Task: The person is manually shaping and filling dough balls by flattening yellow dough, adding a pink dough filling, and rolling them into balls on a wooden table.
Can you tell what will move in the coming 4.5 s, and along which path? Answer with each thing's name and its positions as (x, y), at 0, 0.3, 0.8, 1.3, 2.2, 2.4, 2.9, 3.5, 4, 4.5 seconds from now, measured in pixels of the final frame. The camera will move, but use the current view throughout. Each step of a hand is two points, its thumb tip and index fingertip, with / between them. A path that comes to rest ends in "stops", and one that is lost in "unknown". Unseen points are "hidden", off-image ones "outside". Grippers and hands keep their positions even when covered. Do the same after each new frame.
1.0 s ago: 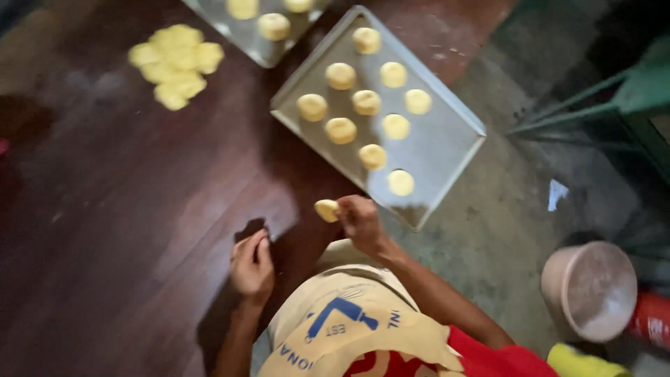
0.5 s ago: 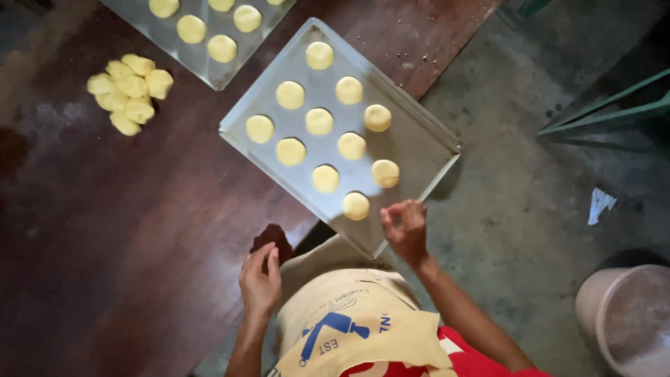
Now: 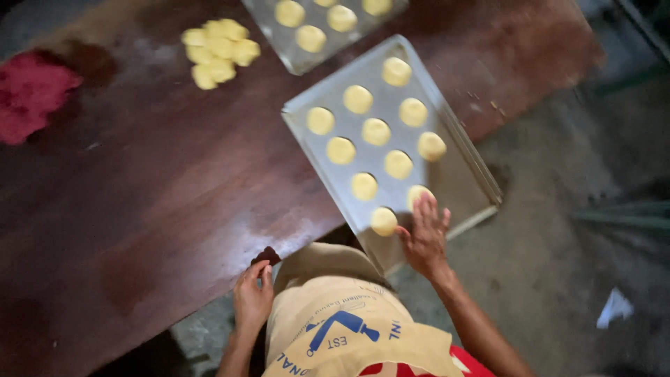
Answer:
large lump of pink dough: (29, 94) (29, 94) (17, 84) (29, 103) (53, 125) (48, 123) (37, 120) stops
small piece of pink dough: hidden hidden hidden hidden hidden hidden (258, 184) (223, 177) (247, 206) (233, 178)
left hand: (268, 268)/(268, 261) (225, 236)/(228, 231) outside (50, 87)/(31, 72) (58, 97)/(56, 99) (52, 92)/(54, 99) (50, 89)/(49, 92) (193, 295)/(193, 291) (202, 240)/(202, 233) (225, 177)/(232, 185)
right hand: (398, 228)/(417, 199) (383, 190)/(389, 179) (107, 134)/(92, 109) (4, 64)/outside (90, 116)/(72, 96) (86, 109)/(88, 92) (246, 194)/(268, 172) (209, 170)/(220, 164) (240, 247)/(242, 221) (232, 174)/(248, 182)

